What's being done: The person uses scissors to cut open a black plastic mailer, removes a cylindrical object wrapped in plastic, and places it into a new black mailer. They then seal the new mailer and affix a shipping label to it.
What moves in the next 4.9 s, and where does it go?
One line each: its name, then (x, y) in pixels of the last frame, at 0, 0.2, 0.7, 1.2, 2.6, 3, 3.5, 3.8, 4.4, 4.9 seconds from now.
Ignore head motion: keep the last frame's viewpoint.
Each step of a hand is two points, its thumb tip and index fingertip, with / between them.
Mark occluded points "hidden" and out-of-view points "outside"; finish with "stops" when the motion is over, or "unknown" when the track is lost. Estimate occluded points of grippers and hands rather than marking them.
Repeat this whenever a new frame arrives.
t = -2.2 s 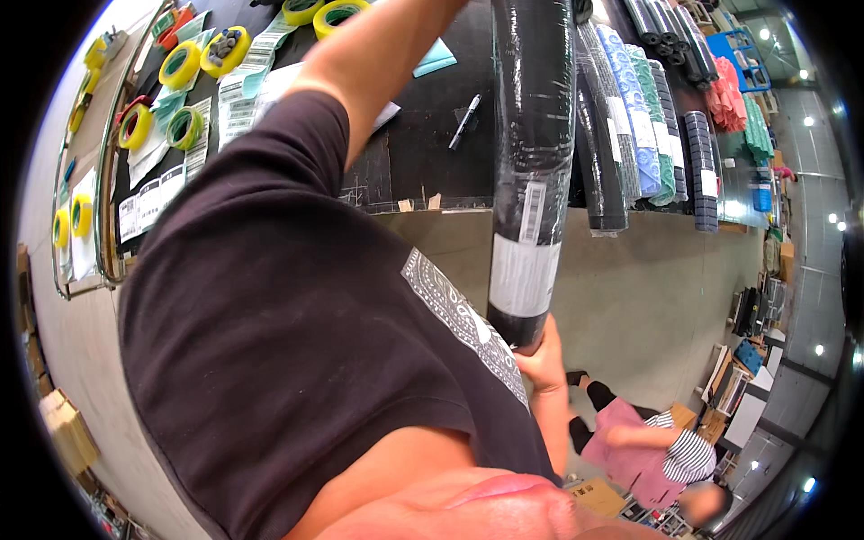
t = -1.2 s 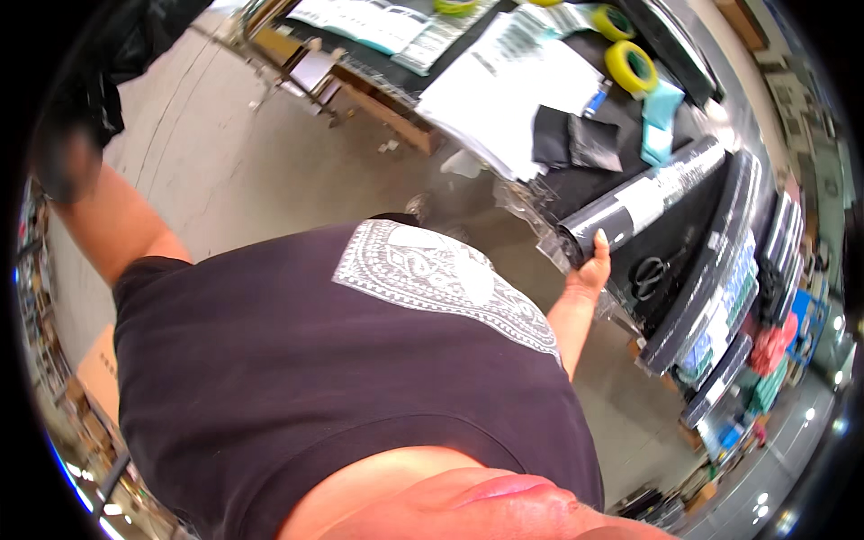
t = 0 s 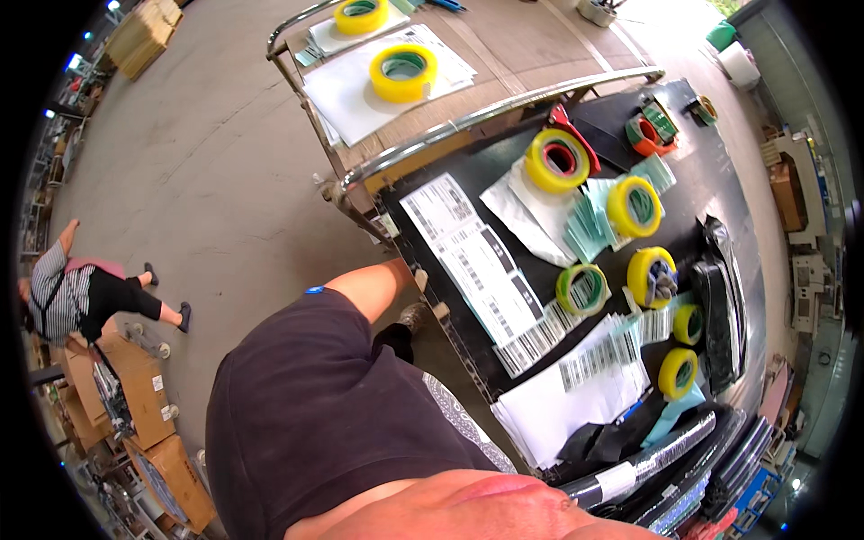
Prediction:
black roll wrapped in clear plastic with white label: (645, 463) (645, 463) (645, 463) (645, 463) (645, 463) (645, 463) (645, 463) (621, 468) stops
yellow tape roll: (402, 73) (402, 73) (402, 73) (414, 79) (389, 88) (393, 82) (463, 171) stops
left hand: (442, 260)/(439, 266) (372, 286)/(366, 277) (364, 91)/(373, 64) (392, 112)/(407, 98) (362, 107)/(378, 103) (360, 100)/(383, 84) (589, 452)/(612, 434) (602, 481)/(620, 443) (572, 485)/(607, 451) (571, 484)/(608, 449)
right hand: (570, 493)/(572, 490) (575, 481)/(579, 484) (610, 348)/(637, 336) (464, 88)/(487, 77) (460, 97)/(483, 81) (474, 151)/(499, 124) (572, 511)/(595, 518) (544, 492)/(581, 487) (607, 485)/(611, 477) (604, 483)/(604, 477)

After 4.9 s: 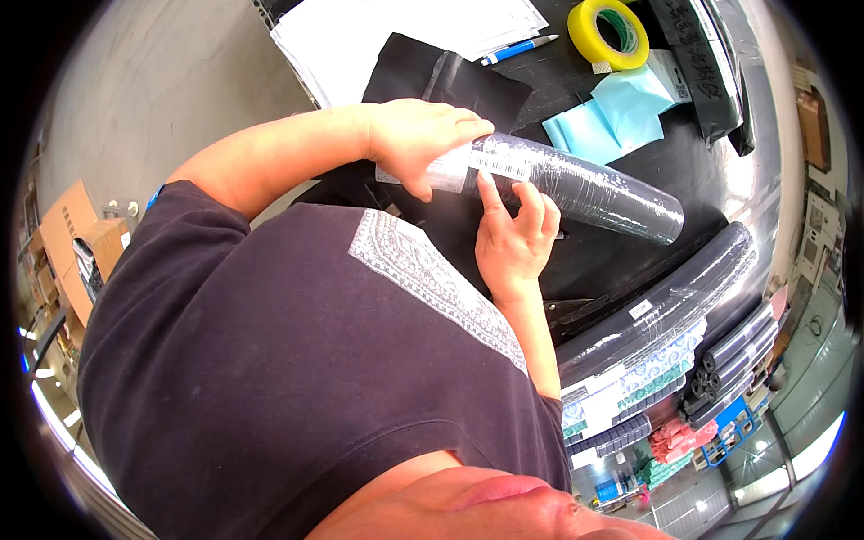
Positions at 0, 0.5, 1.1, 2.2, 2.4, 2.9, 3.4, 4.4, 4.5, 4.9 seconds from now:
black roll wrapped in clear plastic with white label: (520, 169) (520, 166) (523, 167) (543, 183) (541, 179) (585, 222) (585, 222) hidden hidden hidden
left hand: (419, 188)/(487, 128) (422, 186)/(486, 124) (419, 185)/(488, 126) (486, 214)/(538, 138) (456, 212)/(509, 145) (449, 446)/(449, 446) (481, 317)/(484, 308) (541, 440)/(544, 437) (545, 446)/(548, 444) (541, 494)/(543, 492)
right hand: (496, 212)/(480, 180) (493, 213)/(480, 180) (490, 211)/(482, 180) (500, 222)/(548, 236) (425, 285)/(466, 285) (400, 401)/(412, 401) (431, 436)/(435, 431) (480, 482)/(478, 481) (485, 485)/(484, 483) (475, 481)/(472, 480)

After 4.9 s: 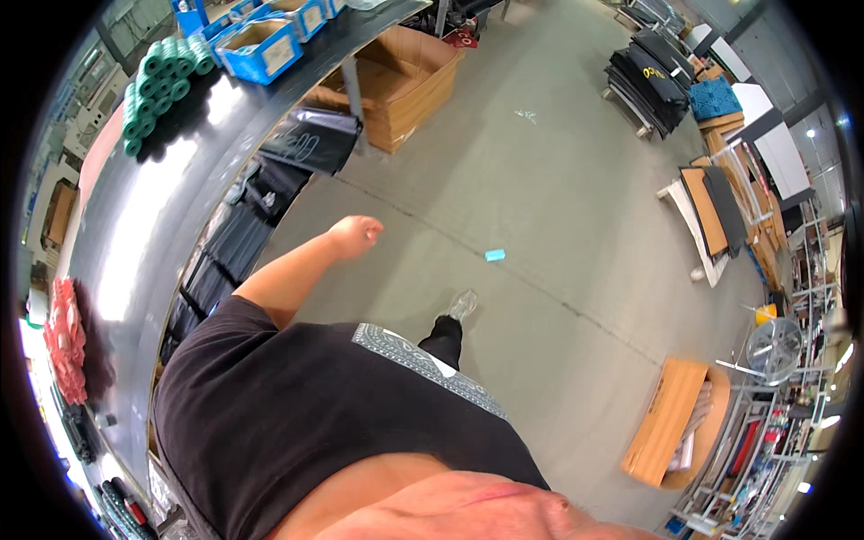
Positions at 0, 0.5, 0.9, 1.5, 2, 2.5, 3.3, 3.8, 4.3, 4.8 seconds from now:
left hand: (374, 243)/(375, 233) (351, 226)/(343, 228) (513, 59)/(509, 56) (502, 40)/(496, 42) (490, 25)/(484, 27) (501, 19)/(495, 22) (490, 39)/(485, 42) (476, 39)/(469, 39) (469, 33)/(464, 36) (471, 18)/(469, 23)
right hand: (470, 422)/(473, 428) (581, 168)/(579, 170) (577, 173)/(578, 179) (558, 50)/(557, 53) (570, 73)/(573, 78) (556, 40)/(555, 44) (537, 50)/(538, 54) (526, 41)/(525, 46) (524, 39)/(524, 44) (522, 46)/(522, 51)

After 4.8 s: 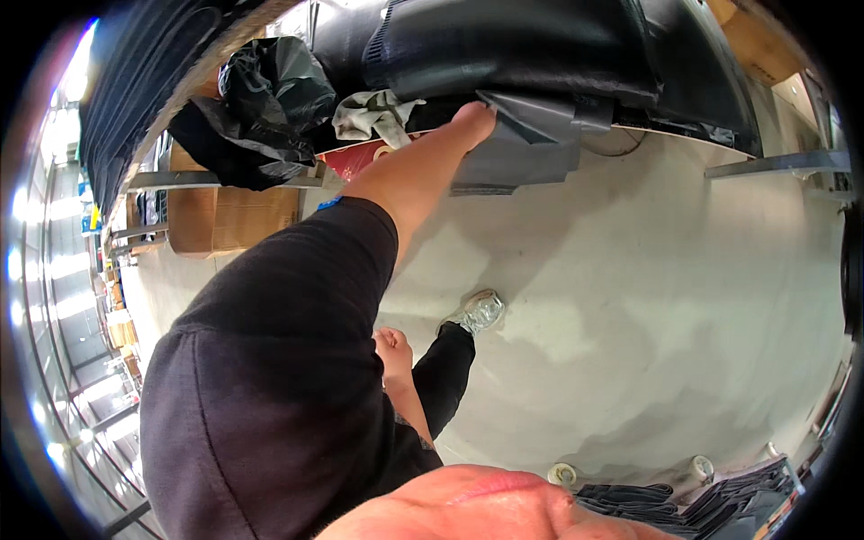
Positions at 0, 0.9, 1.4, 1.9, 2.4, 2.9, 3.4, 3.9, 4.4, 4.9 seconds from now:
long dark gray plastic mailer: (527, 132) (456, 184) (505, 133) (508, 140) (455, 168) (224, 363) (132, 380) (107, 378) (100, 345) (101, 321)
left hand: (494, 108)/(486, 119) (358, 178)/(359, 198) (489, 153)/(458, 146) (483, 124)/(485, 127) (396, 152)/(409, 162) (145, 364)/(152, 368) (113, 399)/(118, 397) (115, 400)/(118, 398) (118, 363)/(119, 359) (124, 346)/(125, 345)
right hand: (374, 332)/(379, 331) (429, 325)/(423, 320) (399, 322)/(396, 320) (407, 299)/(403, 297) (407, 320)/(407, 313) (262, 367)/(274, 343) (131, 341)/(135, 338) (89, 333)/(91, 331) (78, 311)/(80, 312) (82, 293)/(83, 293)

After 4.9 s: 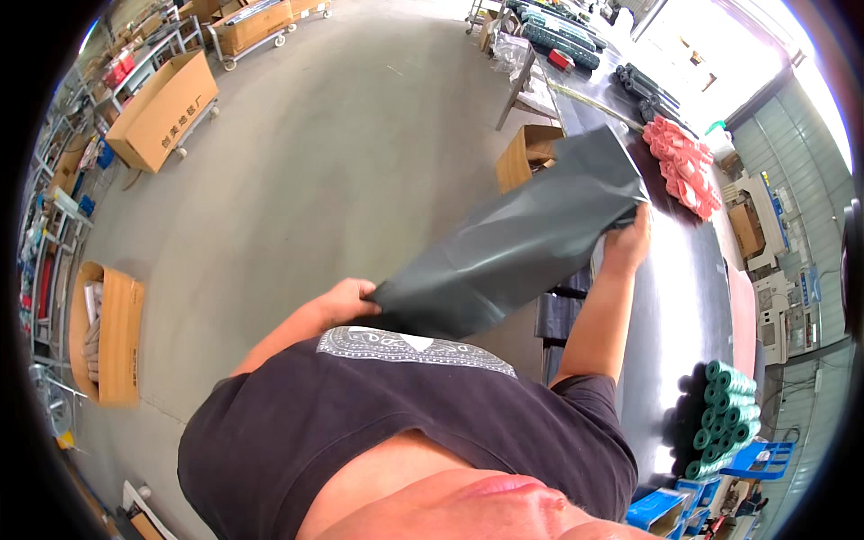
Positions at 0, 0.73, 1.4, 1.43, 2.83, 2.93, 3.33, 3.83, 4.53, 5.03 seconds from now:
long dark gray plastic mailer: (506, 246) (465, 38) outside outside (531, 2) (531, 2) (531, 1) outside (552, 6) (552, 6)
black marker pen: hidden hidden hidden hidden hidden hidden hidden (529, 12) outside (531, 1)
black scissors: hidden hidden outside outside outside (528, 13) stops
left hand: (379, 312)/(381, 307) (386, 46)/(386, 44) outside outside (529, 0)/(529, 3) (526, 0)/(527, 3) outside/(527, 2) outside/(559, 3) (527, 6)/(535, 7) outside/(519, 3)
right hand: (646, 201)/(635, 190) (559, 34)/(555, 32) (562, 7)/(561, 9) (561, 7)/(560, 9) (521, 14)/(524, 15) (523, 15)/(525, 16) (518, 17)/(523, 18) (516, 11)/(523, 13) outside outside

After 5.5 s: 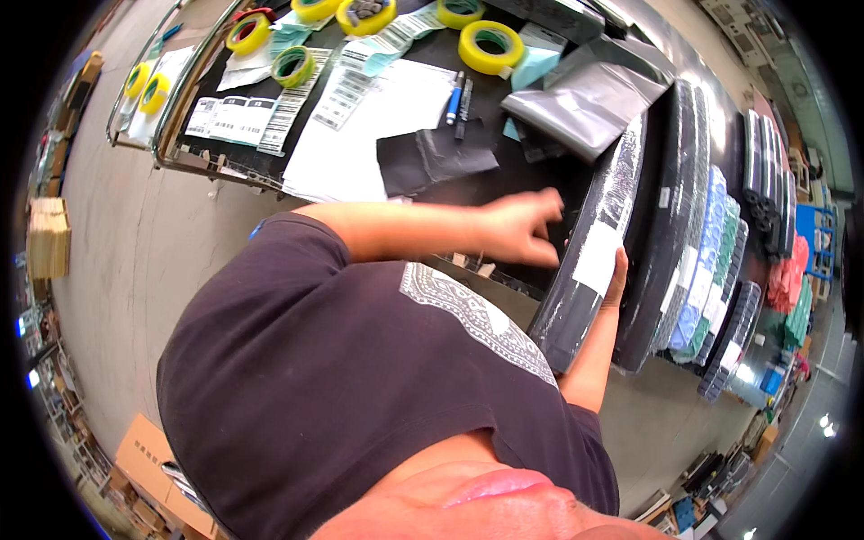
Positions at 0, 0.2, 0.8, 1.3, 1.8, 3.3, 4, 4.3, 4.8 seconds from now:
black roll wrapped in clear plastic with white label: (602, 240) (633, 271) (649, 319) (619, 315) (590, 322) (515, 390) (515, 383) (514, 388) (523, 377)
long dark gray plastic mailer: (591, 97) (591, 97) (601, 143) (582, 165) (588, 162) (579, 211) (584, 184) (590, 222) (579, 188)
left hand: (550, 256)/(557, 209) (532, 170)/(535, 143) (605, 141)/(601, 115) (524, 199)/(542, 180) (536, 193)/(541, 187) (519, 264)/(529, 232) (518, 226)/(529, 221) (530, 264)/(546, 266) (501, 263)/(519, 262)
right hand: (622, 248)/(589, 229) (635, 317)/(601, 278) (605, 410)/(585, 362) (585, 410)/(566, 372) (541, 431)/(532, 389) (505, 468)/(497, 420) (505, 461)/(495, 417) (506, 458)/(492, 419) (508, 454)/(501, 411)

